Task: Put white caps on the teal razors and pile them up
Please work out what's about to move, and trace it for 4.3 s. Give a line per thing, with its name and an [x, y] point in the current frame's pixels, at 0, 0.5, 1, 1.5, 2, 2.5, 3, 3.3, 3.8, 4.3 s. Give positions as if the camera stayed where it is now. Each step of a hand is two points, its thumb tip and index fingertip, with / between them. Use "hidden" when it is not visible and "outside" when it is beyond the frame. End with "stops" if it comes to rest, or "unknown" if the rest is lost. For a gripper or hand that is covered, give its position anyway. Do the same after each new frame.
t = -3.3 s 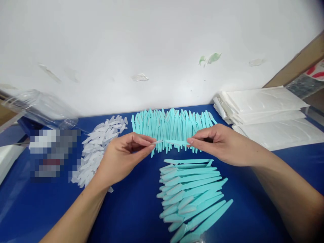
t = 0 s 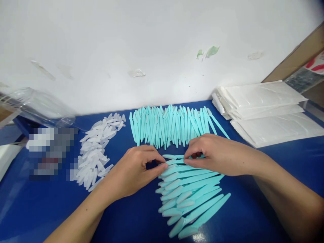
teal razor: hidden hidden [187, 116] [189, 140] [180, 146] [180, 146] [179, 147] [183, 152] [192, 160] [189, 160]
translucent white cap: hidden hidden [108, 135] [111, 129] [149, 144] [147, 142] [153, 146] [164, 151] [175, 161] [170, 162]
left hand: [165, 163]/[166, 167] [114, 124]/[111, 130] [110, 136]/[109, 136] [117, 132]/[115, 133] [149, 142]/[150, 146] [149, 142]/[149, 144] [152, 146]/[152, 147] [163, 150]/[164, 151] [171, 163]/[172, 166] [166, 155]/[167, 160]
right hand: [184, 160]/[194, 168] [176, 127]/[180, 130] [185, 121]/[189, 122] [187, 144]/[195, 150] [182, 152]/[194, 157] [181, 152]/[192, 158] [181, 152]/[189, 159] [178, 159]/[187, 165] [188, 159]/[191, 164] [183, 135]/[197, 143]

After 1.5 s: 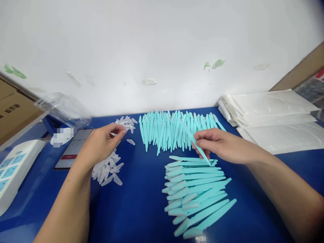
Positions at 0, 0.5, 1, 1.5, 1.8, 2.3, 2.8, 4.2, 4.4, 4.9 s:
teal razor: [195, 143] [187, 148] [187, 148] [186, 149] [190, 154] [198, 162] [195, 163] hidden hidden hidden
translucent white cap: [124, 130] [158, 144] [156, 143] [161, 147] [172, 152] [182, 162] [177, 163] hidden hidden hidden
teal razor: hidden hidden hidden hidden hidden hidden hidden [192, 161] [192, 152] [194, 148]
translucent white cap: hidden hidden hidden hidden hidden hidden hidden [163, 157] [165, 152] [167, 144]
left hand: [129, 132]/[127, 133] [159, 143]/[159, 147] [158, 143]/[158, 145] [161, 146]/[160, 148] [171, 151]/[172, 152] [178, 164]/[179, 167] [173, 157]/[174, 161] [159, 152]/[158, 154] [161, 151]/[161, 150] [158, 148]/[162, 148]
right hand: [194, 147]/[201, 153] [188, 154]/[200, 159] [188, 154]/[198, 160] [188, 154]/[195, 161] [184, 160]/[193, 166] [194, 162]/[197, 167] [189, 138]/[203, 147] [186, 165]/[202, 171] [187, 159]/[196, 166] [190, 152]/[194, 163]

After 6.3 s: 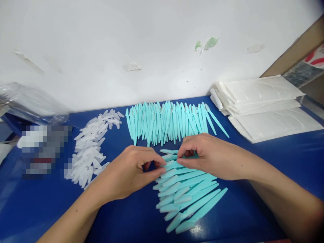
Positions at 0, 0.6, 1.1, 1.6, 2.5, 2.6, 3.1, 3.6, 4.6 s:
teal razor: hidden hidden hidden [185, 122] [180, 139] [178, 141] [178, 145] [179, 140] [179, 141]
translucent white cap: hidden hidden hidden hidden [138, 135] [147, 140] [151, 149] [144, 135] [156, 143]
left hand: [163, 168]/[166, 171] [161, 160]/[163, 164] [107, 124]/[105, 127] [113, 128]/[122, 123] [135, 133]/[134, 139] [144, 137]/[144, 145] [150, 145]/[150, 152] [145, 139]/[145, 139] [155, 142]/[147, 144]
right hand: [177, 160]/[183, 167] [177, 136]/[185, 142] [179, 123]/[182, 128] [183, 121]/[185, 123] [178, 144]/[179, 146] [178, 145]/[179, 148] [178, 147]/[182, 152] [178, 144]/[181, 148] [178, 145]/[181, 149]

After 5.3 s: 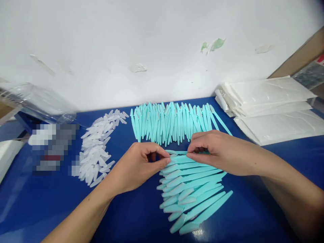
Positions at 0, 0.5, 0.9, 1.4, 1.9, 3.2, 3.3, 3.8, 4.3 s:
teal razor: hidden hidden [179, 123] [193, 120] [186, 139] [185, 149] [184, 148] [188, 144] [192, 156]
translucent white cap: hidden hidden hidden hidden [123, 133] [162, 152] [161, 152] [158, 146] [173, 159]
left hand: [171, 160]/[170, 164] [145, 133]/[137, 144] [123, 123]/[118, 132] [116, 126]/[124, 121] [124, 133]/[124, 134] [165, 155]/[169, 151] [162, 156]/[168, 150] [157, 146]/[158, 146] [171, 159]/[171, 163]
right hand: [189, 156]/[196, 163] [186, 130]/[196, 137] [179, 125]/[184, 132] [195, 130]/[198, 128] [189, 144]/[193, 147] [186, 153]/[191, 158] [187, 152]/[191, 156] [190, 148]/[197, 153] [190, 158]/[198, 164]

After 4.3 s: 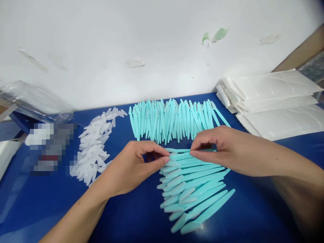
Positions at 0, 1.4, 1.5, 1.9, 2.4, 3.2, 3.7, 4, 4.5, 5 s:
teal razor: hidden [187, 114] [187, 122] [184, 133] [185, 135] [184, 138] [182, 144] [181, 146] [185, 151] [184, 143]
translucent white cap: hidden hidden hidden hidden hidden [118, 128] [147, 143] [153, 147] [166, 154] [149, 142]
left hand: [171, 158]/[171, 162] [108, 123]/[110, 121] [108, 124]/[114, 121] [117, 130]/[121, 129] [117, 130]/[118, 130] [122, 130]/[119, 132] [147, 144]/[146, 144] [153, 148]/[153, 149] [166, 153]/[166, 156] [151, 145]/[152, 142]
right hand: [191, 157]/[199, 162] [187, 125]/[192, 121] [188, 131]/[193, 128] [181, 135]/[184, 143] [181, 136]/[180, 139] [181, 140]/[183, 145] [181, 145]/[185, 153] [181, 149]/[189, 157] [180, 154]/[186, 162] [185, 148]/[185, 153]

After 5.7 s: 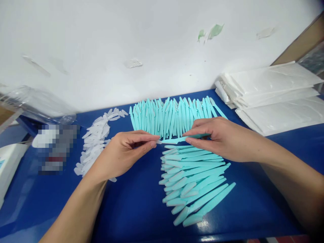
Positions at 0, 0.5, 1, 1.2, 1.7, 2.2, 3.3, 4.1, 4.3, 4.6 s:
teal razor: [184, 139] [187, 146] [193, 152] [194, 154] [196, 154] hidden hidden hidden hidden hidden
translucent white cap: [158, 142] [170, 148] [175, 154] [175, 156] hidden hidden hidden hidden hidden hidden
teal razor: hidden hidden hidden hidden hidden [202, 119] [186, 123] [181, 138] [178, 139] [182, 135]
translucent white cap: hidden hidden hidden hidden hidden hidden [135, 130] [160, 137] [157, 139] [148, 131]
left hand: [157, 144]/[160, 141] [170, 152]/[173, 148] [171, 157]/[176, 157] [178, 165]/[182, 159] [182, 171]/[191, 166] [136, 132]/[139, 130] [128, 128]/[130, 127] [156, 138]/[157, 136] [157, 144]/[160, 137] [145, 131]/[147, 137]
right hand: [186, 142]/[189, 148] [186, 147]/[181, 149] [190, 153]/[196, 161] [191, 153]/[198, 160] [197, 138]/[206, 146] [198, 122]/[204, 124] [190, 122]/[191, 127] [181, 138]/[183, 145] [181, 144]/[180, 148] [184, 137]/[180, 140]

